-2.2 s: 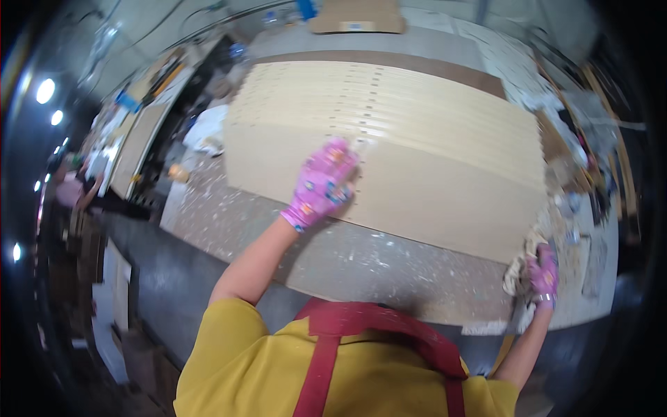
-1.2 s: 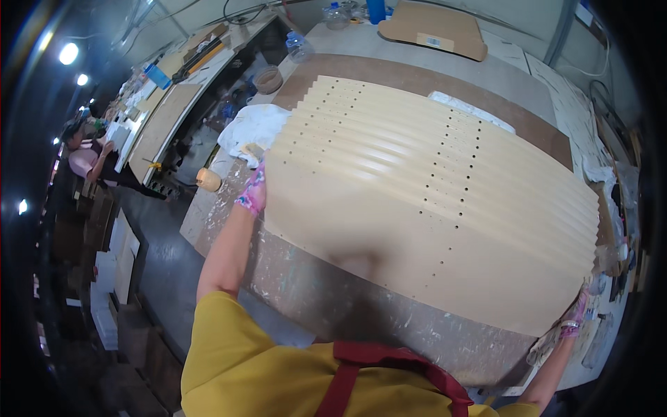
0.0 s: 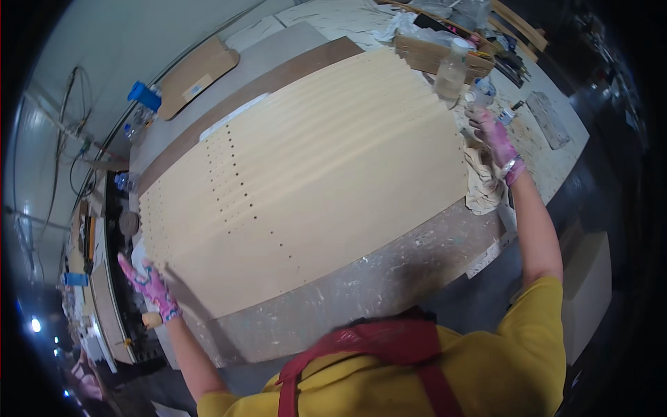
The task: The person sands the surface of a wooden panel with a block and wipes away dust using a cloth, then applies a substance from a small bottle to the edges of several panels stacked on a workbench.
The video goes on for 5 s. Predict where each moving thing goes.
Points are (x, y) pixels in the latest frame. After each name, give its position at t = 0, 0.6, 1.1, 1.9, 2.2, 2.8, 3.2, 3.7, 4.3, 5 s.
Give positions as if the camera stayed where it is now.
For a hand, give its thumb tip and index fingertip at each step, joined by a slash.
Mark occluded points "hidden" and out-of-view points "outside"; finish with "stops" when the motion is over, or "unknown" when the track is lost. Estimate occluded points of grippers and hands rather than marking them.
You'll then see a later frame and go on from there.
stack of drilled wooden panels: (307, 182) (288, 196) (296, 206) (309, 191) stops
gray sanding block: hidden hidden hidden (494, 148) (495, 140) (395, 166) (475, 104) (464, 114) (327, 183) (226, 249)
left hand: (142, 261)/(119, 257) (148, 271)/(164, 261) (156, 279)/(166, 270) (271, 271)/(258, 249) (277, 267)/(267, 244) (276, 263)/(266, 242) (276, 263)/(264, 241) (272, 268)/(262, 246) (276, 274)/(274, 255) (276, 290)/(277, 270)
right hand: (471, 108)/(463, 105) (455, 99)/(445, 103) (456, 104)/(448, 109) (498, 156)/(502, 132) (498, 148)/(502, 128) (394, 182)/(391, 136) (460, 112)/(468, 92) (462, 120)/(468, 92) (337, 193)/(329, 162) (231, 256)/(217, 235)

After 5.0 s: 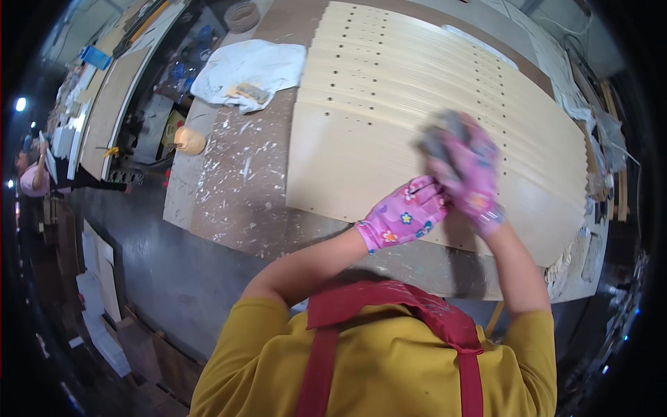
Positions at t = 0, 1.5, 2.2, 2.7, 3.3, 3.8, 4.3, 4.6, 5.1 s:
gray sanding block: (438, 143) (319, 80) (489, 117) (540, 155) (544, 183) (587, 211) (506, 122) (592, 199) (527, 144)
left hand: (430, 215)/(449, 199) (441, 216)/(454, 201) (433, 217)/(455, 200) (426, 217)/(445, 198) (405, 214)/(417, 194) (402, 211)/(412, 196) (406, 213)/(413, 194) (409, 211)/(423, 199) (396, 214)/(414, 204)
right hand: (436, 154)/(439, 122) (321, 96)/(318, 65) (488, 128)/(493, 109) (533, 163)/(540, 146) (541, 196)/(548, 178) (583, 215)/(591, 206) (501, 140)/(508, 116) (590, 198)/(597, 192) (527, 165)/(525, 137)

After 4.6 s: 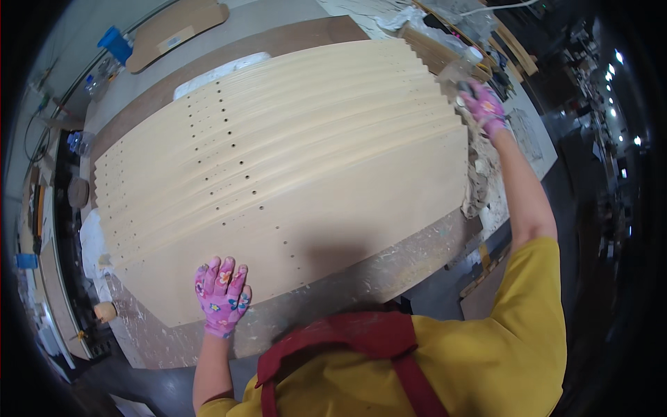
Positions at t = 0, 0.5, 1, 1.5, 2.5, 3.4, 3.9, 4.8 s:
gray sanding block: (465, 90) (296, 134) (137, 205) (115, 213) (135, 182) (399, 76) (266, 100) (478, 209)
clear plastic bottle with white cap: (456, 71) (456, 71) (456, 71) (456, 71) (456, 71) (456, 71) (456, 71) (469, 89)
left hand: (243, 282)/(243, 267) (237, 290)/(241, 275) (210, 288)/(209, 265) (191, 286)/(184, 264) (182, 287)/(175, 270) (209, 232)/(194, 200) (204, 230)/(197, 197) (490, 83)/(495, 62)
right hand: (461, 92)/(466, 78) (309, 157)/(291, 128) (150, 217)/(134, 202) (126, 222)/(116, 210) (145, 197)/(137, 178) (391, 97)/(393, 73) (273, 117)/(270, 87) (489, 208)/(480, 198)

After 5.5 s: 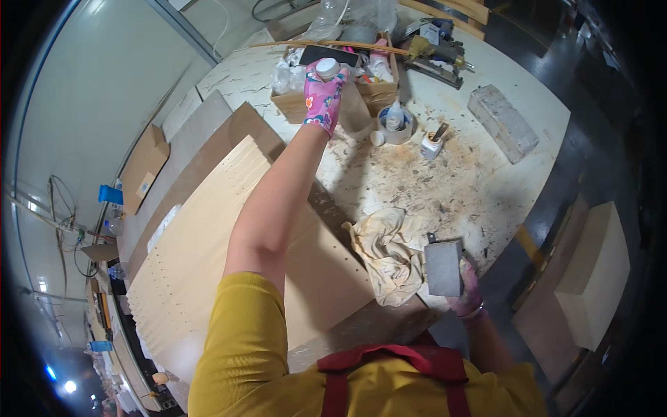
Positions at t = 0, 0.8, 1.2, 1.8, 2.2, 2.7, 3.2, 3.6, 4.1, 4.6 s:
gray sanding block: (443, 268) (445, 250) (229, 259) (195, 213) (235, 158) (183, 215) (200, 188) (171, 226) (139, 284) (161, 249)
clear plastic bottle with white cap: (348, 102) (339, 114) (339, 114) (339, 114) (339, 114) (339, 114) (339, 114) (339, 114) (339, 114) hidden
left hand: (347, 68)/(327, 59) (208, 264)/(197, 229) (199, 347)/(176, 317) (194, 342)/(177, 322) (190, 343)/(177, 324) (189, 342)/(176, 323) (168, 347)/(158, 332) (167, 347)/(158, 333) (168, 344)/(158, 330) (165, 349)/(152, 340)
right hand: (438, 275)/(442, 256) (469, 242)/(452, 230) (231, 283)/(236, 243) (198, 225)/(193, 205) (234, 167)/(233, 144) (192, 220)/(186, 212) (199, 193)/(195, 178) (177, 231)/(165, 218) (141, 289)/(136, 279) (162, 253)/(154, 239)

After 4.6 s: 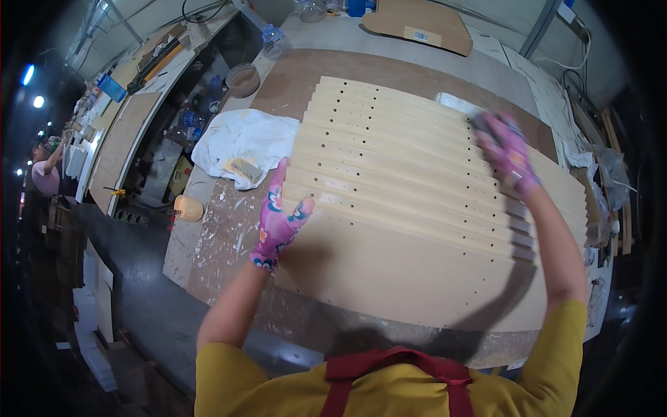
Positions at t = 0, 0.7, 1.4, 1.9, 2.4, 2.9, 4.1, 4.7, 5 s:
gray sanding block: (483, 127) (339, 75) (325, 71) (340, 92) (412, 126) (416, 135) (562, 182) (335, 102) (543, 164)
left hand: (313, 199)/(281, 159) (314, 201)/(289, 160) (315, 198)/(289, 160) (315, 199)/(289, 161) (315, 200)/(287, 160) (315, 198)/(289, 159) (305, 188)/(287, 154) (300, 190)/(283, 159) (306, 190)/(288, 156)
right hand: (484, 134)/(485, 112) (348, 78)/(338, 61) (328, 77)/(325, 57) (348, 103)/(339, 80) (416, 149)/(408, 120) (422, 155)/(410, 127) (556, 198)/(555, 173) (345, 122)/(338, 106) (542, 172)/(543, 152)

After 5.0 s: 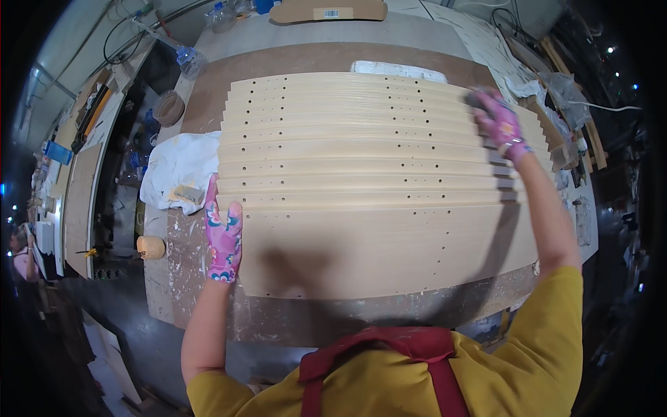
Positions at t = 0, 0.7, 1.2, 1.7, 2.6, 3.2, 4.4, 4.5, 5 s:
gray sanding block: (475, 101) (411, 76) (483, 90) (281, 75) (267, 98) (500, 133) (361, 103) (440, 90) (219, 119)
left hand: (238, 200)/(215, 173) (234, 204)/(212, 179) (233, 203)/(214, 178) (233, 203)/(213, 181) (223, 201)/(210, 183) (209, 200)/(207, 186) (223, 196)/(221, 191) (230, 193)/(227, 186) (235, 196)/(230, 183)
right hand: (475, 109)/(472, 90) (403, 83)/(399, 67) (479, 93)/(475, 77) (293, 83)/(282, 64) (275, 110)/(266, 97) (509, 143)/(505, 118) (371, 117)/(359, 92) (442, 100)/(441, 79) (233, 132)/(223, 113)

